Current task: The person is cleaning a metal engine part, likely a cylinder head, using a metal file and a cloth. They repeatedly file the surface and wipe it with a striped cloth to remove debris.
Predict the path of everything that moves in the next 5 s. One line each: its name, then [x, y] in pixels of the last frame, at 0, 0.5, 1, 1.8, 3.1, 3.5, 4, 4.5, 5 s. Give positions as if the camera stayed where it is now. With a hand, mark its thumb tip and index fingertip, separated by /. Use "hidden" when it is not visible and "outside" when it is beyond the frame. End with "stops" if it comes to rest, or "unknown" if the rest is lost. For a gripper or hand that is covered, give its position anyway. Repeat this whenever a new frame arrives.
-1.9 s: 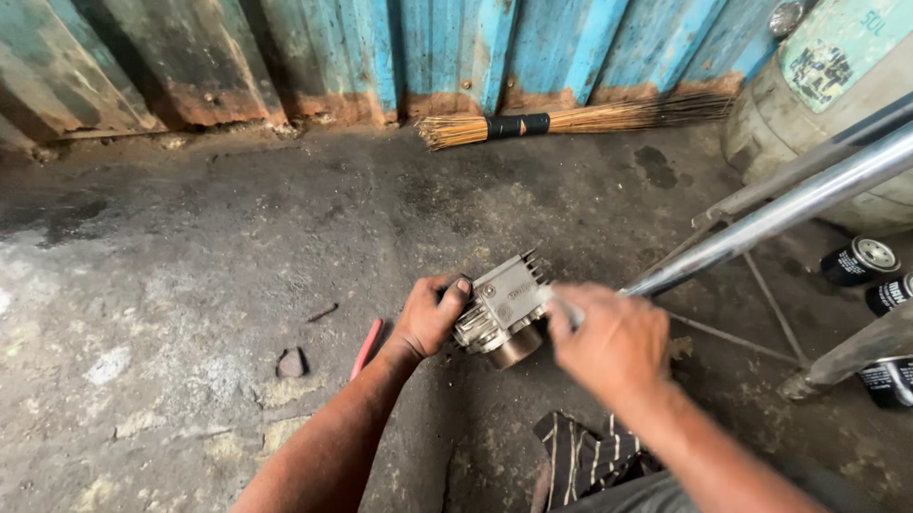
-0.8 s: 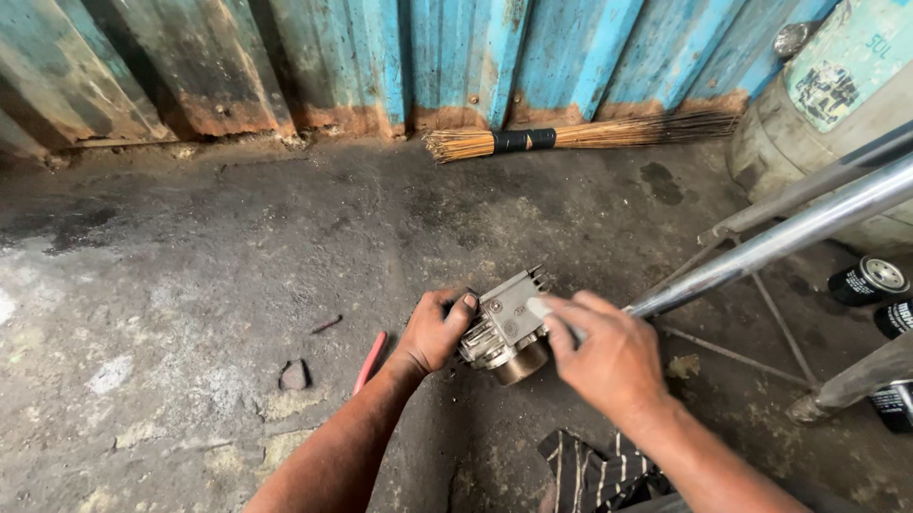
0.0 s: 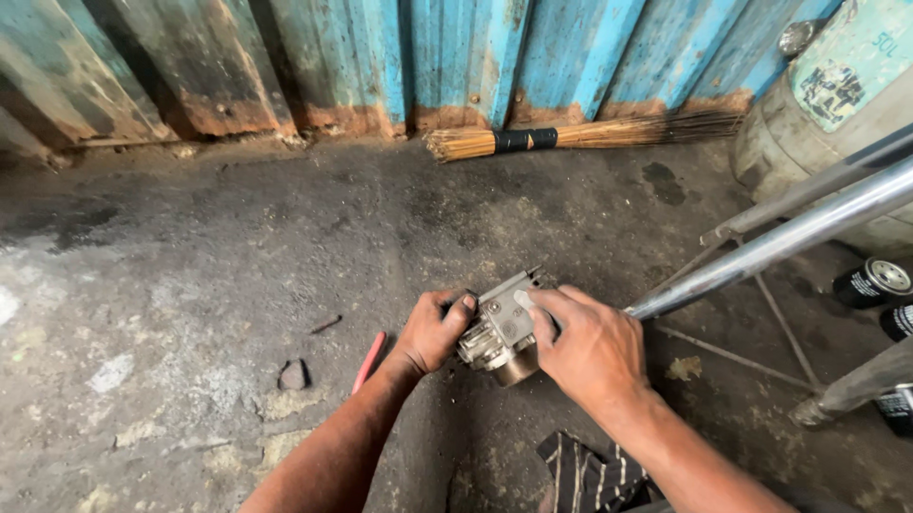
flat metal file blade: [541, 315] [556, 325] [551, 323] [542, 316] [552, 325] [541, 316] [588, 305] [569, 259] [559, 266]
right hand: [536, 317]/[533, 297] [555, 326]/[552, 308] [545, 320]/[542, 304] [548, 322]/[547, 305] [544, 324]/[542, 307] [535, 317]/[533, 299] [587, 300]/[563, 273] [566, 265]/[554, 273] [547, 285]/[549, 268]

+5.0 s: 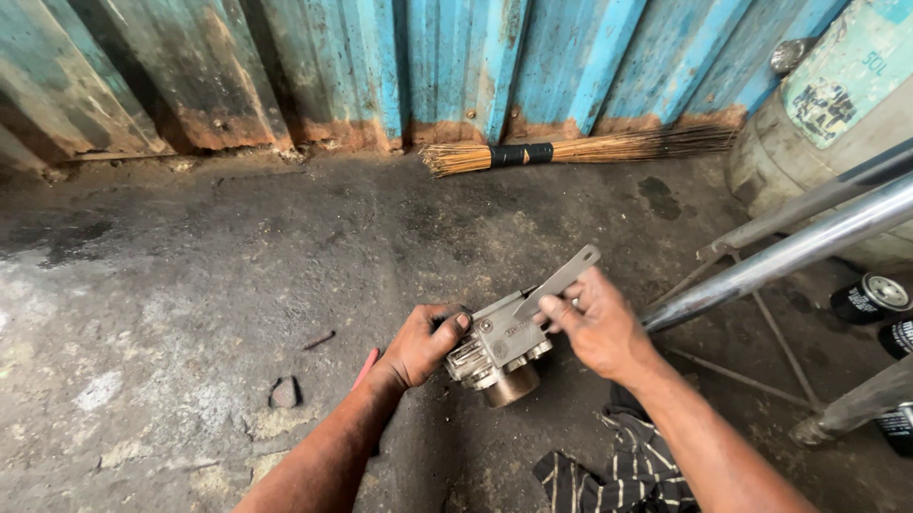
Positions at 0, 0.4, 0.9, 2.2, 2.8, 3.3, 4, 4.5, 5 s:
flat metal file blade: [558, 282] [562, 284] [574, 282] [555, 273] [547, 272] [545, 276] [559, 290] [545, 292] [534, 289]
right hand: [545, 302]/[547, 284] [551, 305]/[553, 292] [566, 303]/[569, 282] [539, 307]/[548, 297] [535, 304]/[547, 297] [536, 313]/[539, 304] [533, 299]/[522, 293] [520, 301]/[527, 299] [511, 300]/[518, 293]

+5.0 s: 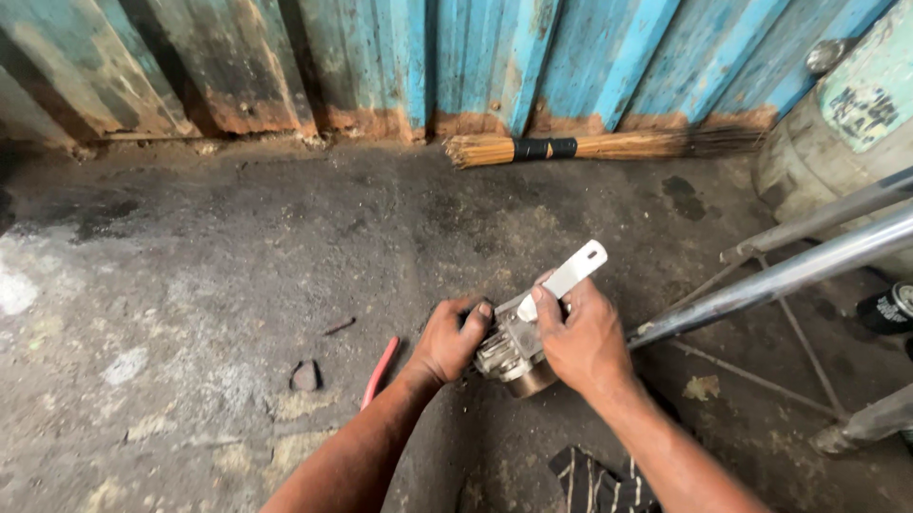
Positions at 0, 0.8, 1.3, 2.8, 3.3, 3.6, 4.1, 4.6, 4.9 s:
flat metal file blade: [562, 281] [576, 282] [527, 291] [553, 371] [542, 373] [543, 361] [545, 362] [536, 367] [561, 348]
left hand: [489, 310]/[483, 319] [490, 310]/[485, 324] [466, 295]/[485, 323] [468, 309]/[482, 328] stops
right hand: [539, 291]/[545, 284] [547, 294]/[543, 289] [506, 311]/[503, 305] [521, 368]/[515, 354] [520, 362]/[516, 349] [520, 357]/[520, 346] [520, 349]/[522, 341] [526, 359]/[526, 352] [541, 350]/[537, 346]

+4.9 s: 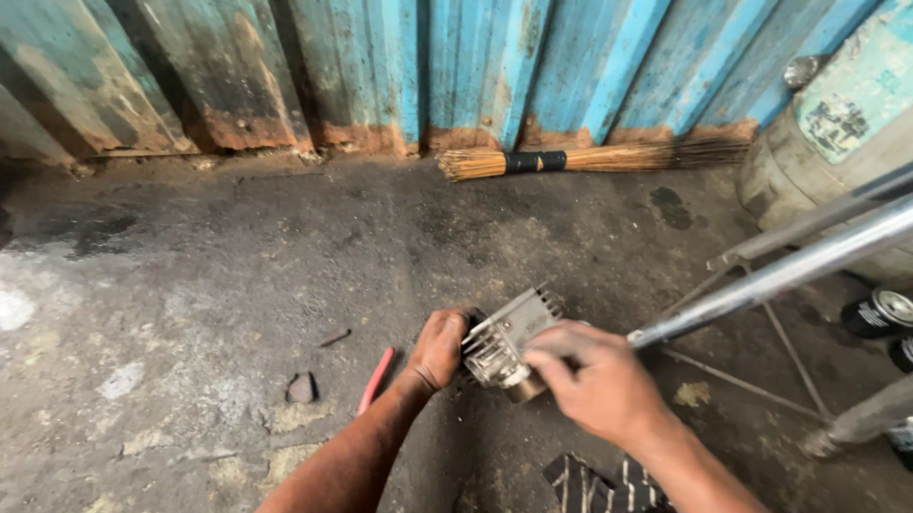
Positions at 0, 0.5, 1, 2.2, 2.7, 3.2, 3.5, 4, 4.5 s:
flat metal file blade: [553, 356] [536, 292] [529, 309] [547, 354] [536, 359] [520, 350] [522, 352] [514, 350] [551, 365]
left hand: [463, 319]/[479, 340] [468, 315]/[483, 336] [469, 321]/[480, 336] [468, 300]/[484, 326] [473, 292]/[477, 328] stops
right hand: [534, 359]/[531, 355] [514, 309]/[522, 309] [520, 330]/[525, 331] [548, 374]/[537, 340] [535, 366]/[521, 334] [523, 355]/[507, 312] [530, 359]/[508, 319] [514, 346]/[502, 311] [547, 374]/[520, 347]

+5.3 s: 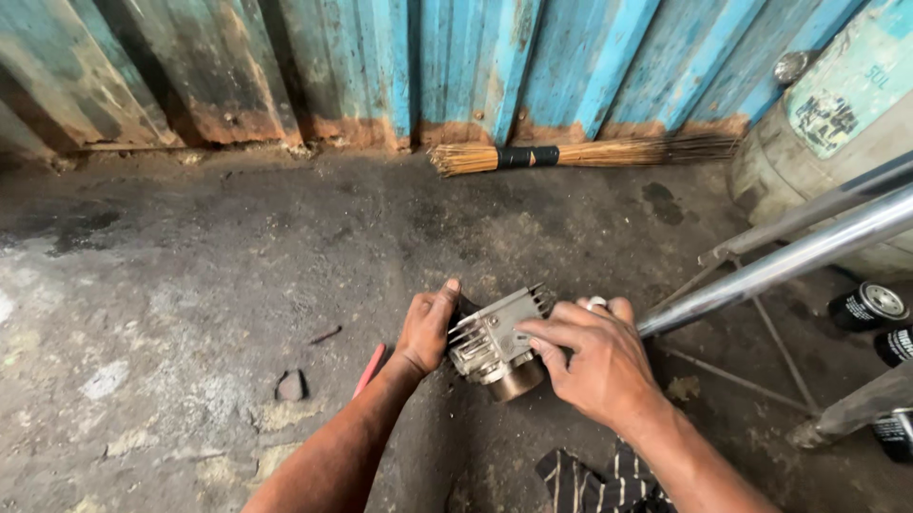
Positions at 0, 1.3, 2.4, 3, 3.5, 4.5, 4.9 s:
flat metal file blade: [549, 346] [536, 333] [550, 322] [558, 324] [556, 314] [539, 317] [593, 408]
right hand: [537, 348]/[524, 332] [530, 333]/[523, 319] [528, 331]/[522, 323] [527, 339]/[518, 329] [529, 321]/[518, 313] [509, 328]/[502, 319] [622, 402]/[640, 372]

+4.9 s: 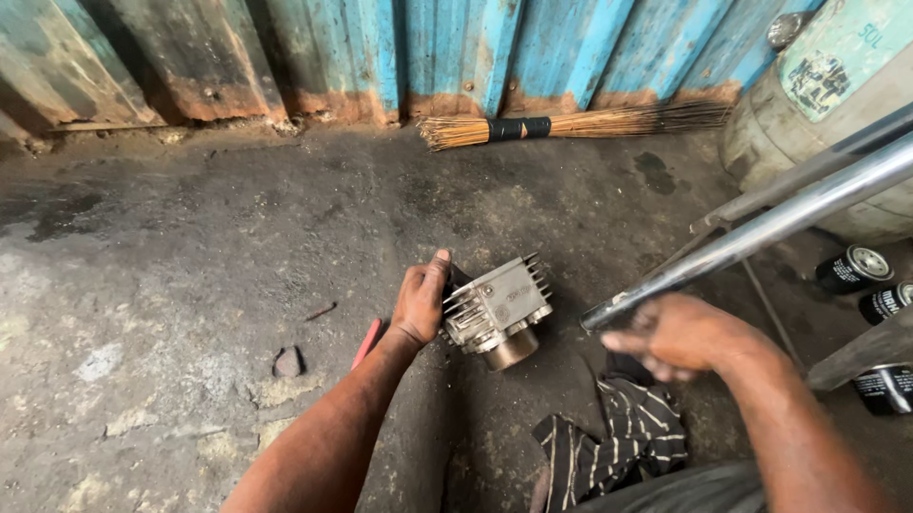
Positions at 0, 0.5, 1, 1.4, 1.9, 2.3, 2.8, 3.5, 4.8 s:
flat metal file blade: [593, 376] [600, 406] stops
dark striped cloth: [613, 439] [653, 421] [657, 434] [645, 398] [534, 328] [537, 276] [536, 323] [590, 441] [590, 441]
right hand: [619, 369]/[636, 339] [656, 397]/[639, 349] [615, 361]/[615, 366] [622, 322]/[632, 302] [559, 275]/[557, 266] [490, 303]/[476, 287] [495, 299]/[483, 288] [540, 287]/[532, 265] [588, 278]/[595, 260]

